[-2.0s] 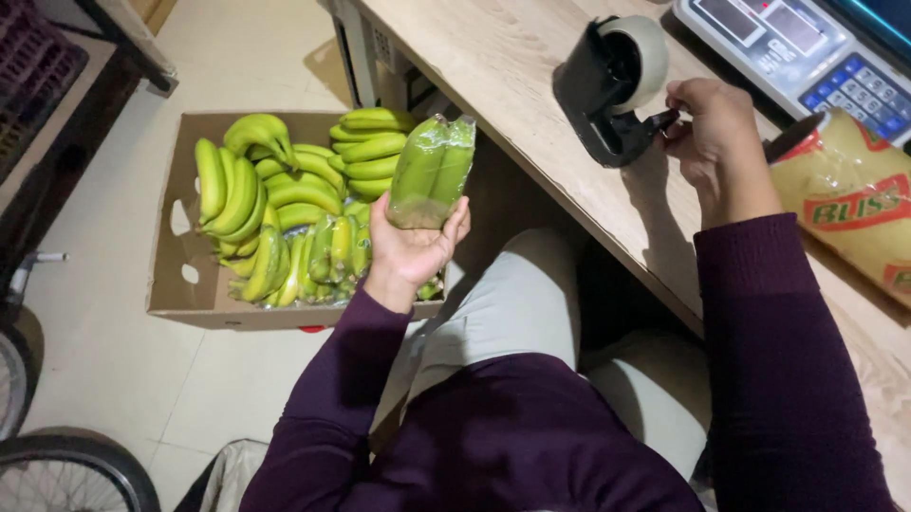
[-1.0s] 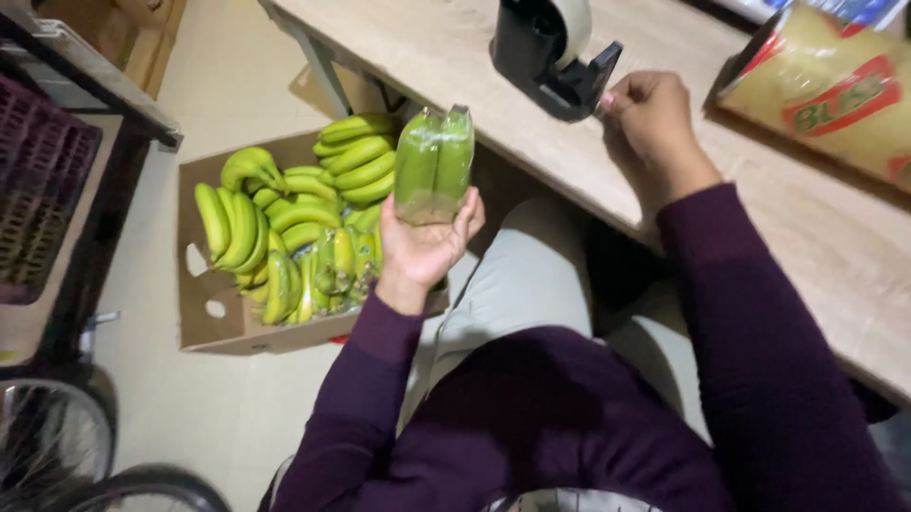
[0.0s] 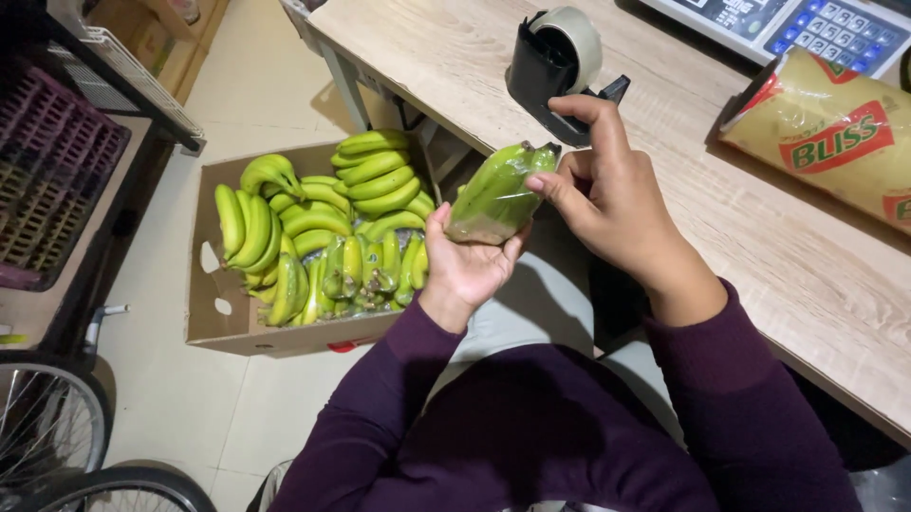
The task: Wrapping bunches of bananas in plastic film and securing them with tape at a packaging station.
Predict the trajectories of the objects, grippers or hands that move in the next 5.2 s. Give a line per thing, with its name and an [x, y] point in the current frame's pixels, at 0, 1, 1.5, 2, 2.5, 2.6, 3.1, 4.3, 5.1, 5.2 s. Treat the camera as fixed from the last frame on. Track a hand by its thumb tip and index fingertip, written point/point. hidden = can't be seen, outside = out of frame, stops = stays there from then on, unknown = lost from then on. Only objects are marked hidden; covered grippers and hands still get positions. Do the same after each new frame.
plastic-wrapped green banana bunch: [498, 193] [516, 213] [229, 216] [348, 252] [418, 219] stops
Bliss plastic film roll: [828, 135] [828, 135] [828, 135] [828, 135] [828, 135] [828, 135] [828, 135] [818, 168] [830, 173] [825, 176]
left hand: [449, 202]/[491, 197] [452, 204]/[488, 211] [297, 226]/[223, 229] [318, 274]/[293, 280] [312, 230]/[289, 222] [336, 226]/[294, 230] [762, 159]/[761, 63] [785, 94]/[786, 88] [835, 39]/[837, 56] [831, 40]/[835, 55]
right hand: [528, 179]/[554, 114] [583, 199]/[594, 143] [680, 198]/[676, 191] outside outside outside outside outside outside outside

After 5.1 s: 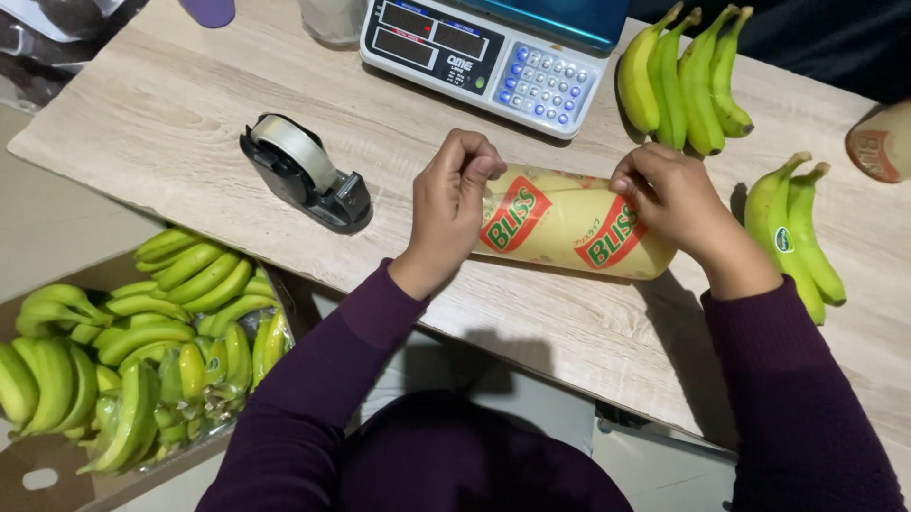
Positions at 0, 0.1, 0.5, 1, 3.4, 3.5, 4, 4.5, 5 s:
Bliss plastic film roll: [562, 220] [562, 222] [556, 219] [567, 223] [530, 260] stops
left hand: [481, 153]/[492, 163] [481, 152]/[491, 162] [562, 213]/[558, 159] [567, 243]/[571, 246] [809, 237]/[820, 242] [722, 152]/[729, 155] [587, 87]/[552, 127] [597, 104]/[579, 137] [560, 121]/[551, 147]
right hand: [614, 184]/[619, 181] [617, 181]/[623, 177] [672, 192]/[658, 200] [791, 228]/[833, 213] [808, 249]/[789, 238] [733, 208]/[719, 206] [543, 240]/[606, 209] [747, 133]/[740, 145] [612, 158]/[622, 162]

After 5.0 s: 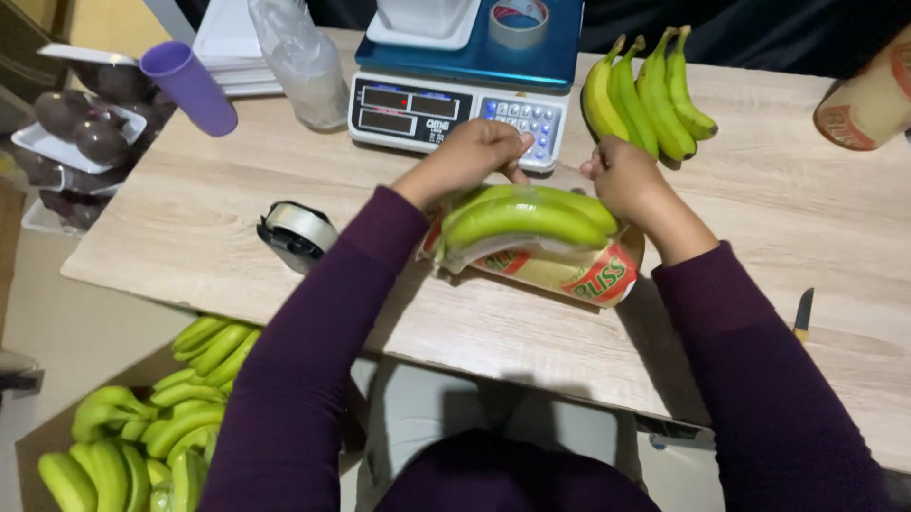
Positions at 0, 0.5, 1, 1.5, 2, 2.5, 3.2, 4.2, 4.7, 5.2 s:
pair of green bananas with sticker: [530, 218] [530, 218] [507, 223] [516, 205] [513, 222] [539, 183] [533, 194] [528, 217] [525, 224] [549, 219]
left hand: [524, 144]/[521, 167] [525, 182]/[515, 197] [470, 207]/[455, 210] [455, 170]/[471, 178] [482, 166]/[492, 178] [489, 175]/[513, 177] [443, 225]/[428, 170] [464, 244]/[469, 203] [448, 249]/[476, 214] [467, 241]/[493, 208]
right hand: [583, 166]/[593, 168] [620, 181]/[622, 160] [534, 262]/[521, 180] [553, 241]/[546, 162] [550, 264]/[534, 178] [561, 220]/[552, 154] [536, 181]/[523, 204] [644, 237]/[546, 151] [569, 226]/[541, 177] [607, 203]/[587, 183]

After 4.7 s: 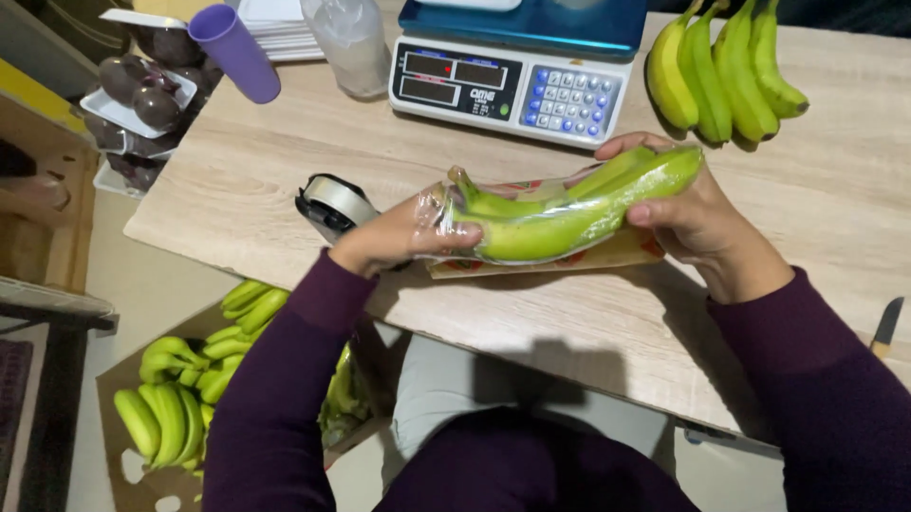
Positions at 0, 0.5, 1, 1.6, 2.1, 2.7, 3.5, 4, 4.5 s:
pair of green bananas with sticker: [574, 213] [602, 209] [565, 169] [650, 183] [681, 163] [675, 152] [675, 158] [652, 143] [641, 147]
Bliss plastic film roll: [548, 250] [548, 250] [548, 250] [641, 256] [658, 247] stops
small yellow-handled knife: [885, 333] [885, 333] [885, 333] [885, 333] [849, 344] [747, 303] [686, 212] [795, 275] [657, 256]
left hand: [487, 238]/[520, 199] [508, 229]/[538, 192] [495, 193]/[503, 172] [579, 203]/[585, 165] [607, 177]/[609, 170] [615, 167]/[620, 143] [613, 179]/[607, 154] [593, 165]/[581, 139] [617, 177]/[604, 147]
right hand: [624, 218]/[596, 160] [671, 196]/[649, 170] [696, 161]/[674, 167] [742, 193]/[772, 177] [858, 369]/[862, 360] [760, 312]/[751, 297] [704, 250]/[693, 216] [813, 297]/[803, 282] [673, 274]/[650, 246]

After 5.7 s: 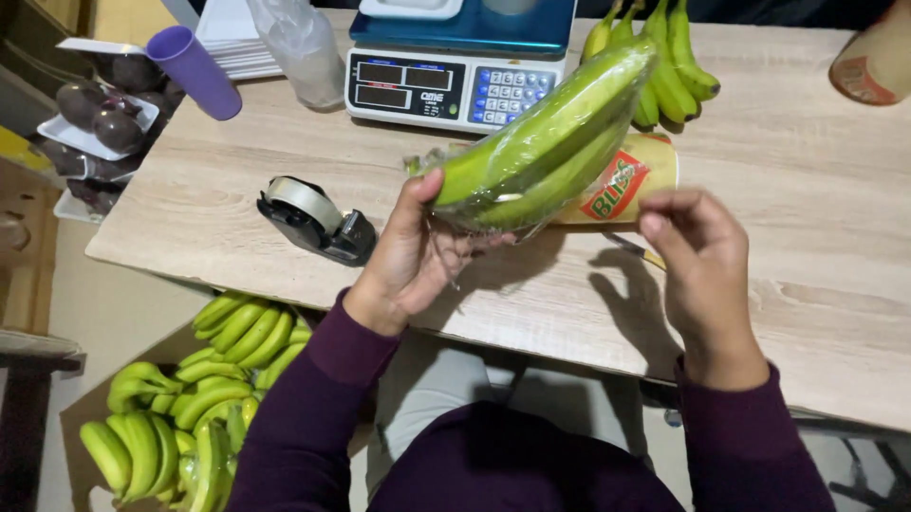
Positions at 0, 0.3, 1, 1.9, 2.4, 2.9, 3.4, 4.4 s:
pair of green bananas with sticker: [544, 145] [523, 163] [569, 208] [577, 194] [574, 276] [555, 292] [512, 251] [495, 253]
left hand: [437, 155]/[482, 171] [421, 172]/[475, 186] [461, 236]/[513, 221] [520, 266]/[499, 257] [504, 328]/[490, 278] [508, 232]/[594, 276] [494, 305]/[494, 216] [489, 305]/[479, 220]
right hand: [643, 218]/[648, 199] [581, 201]/[577, 199] [674, 152]/[665, 167] [619, 160]/[613, 136] [612, 246]/[547, 192] [595, 311]/[554, 204] [612, 224]/[613, 209] [569, 230]/[567, 233]

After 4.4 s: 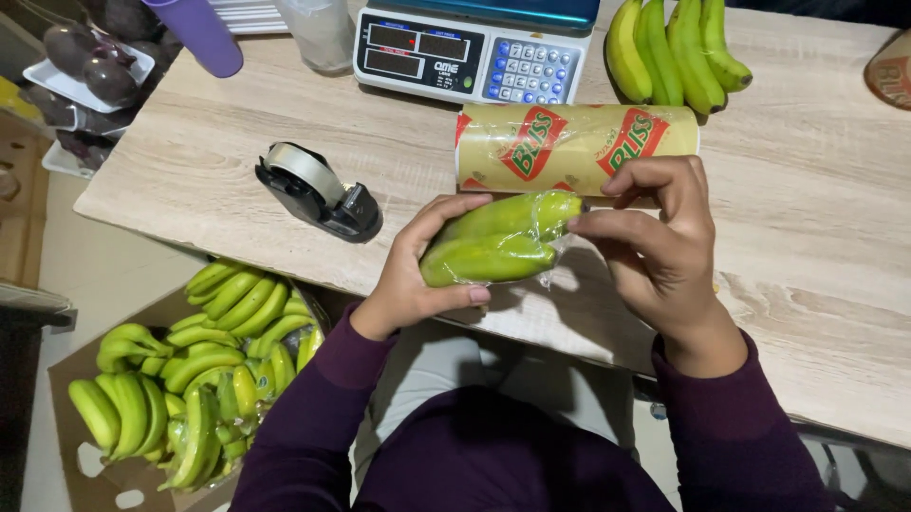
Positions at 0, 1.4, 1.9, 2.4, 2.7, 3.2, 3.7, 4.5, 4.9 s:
pair of green bananas with sticker: [498, 239] [505, 309] [483, 259] [507, 245] [497, 232] [507, 229] [504, 231] [501, 245] [490, 235]
left hand: [488, 294]/[483, 202] [467, 334]/[519, 275] [451, 263]/[495, 226] [481, 288]/[494, 209] [505, 280]/[468, 198] [515, 264]/[477, 204] [500, 272]/[472, 205] [507, 295]/[466, 212] [480, 282]/[465, 202]
right hand: [578, 221]/[576, 224] [546, 234]/[547, 247] [603, 167]/[622, 175] [625, 175]/[637, 173] [611, 201]/[625, 197] [560, 195]/[577, 206] [602, 180]/[610, 194] [570, 159]/[570, 168] [553, 150]/[531, 162]

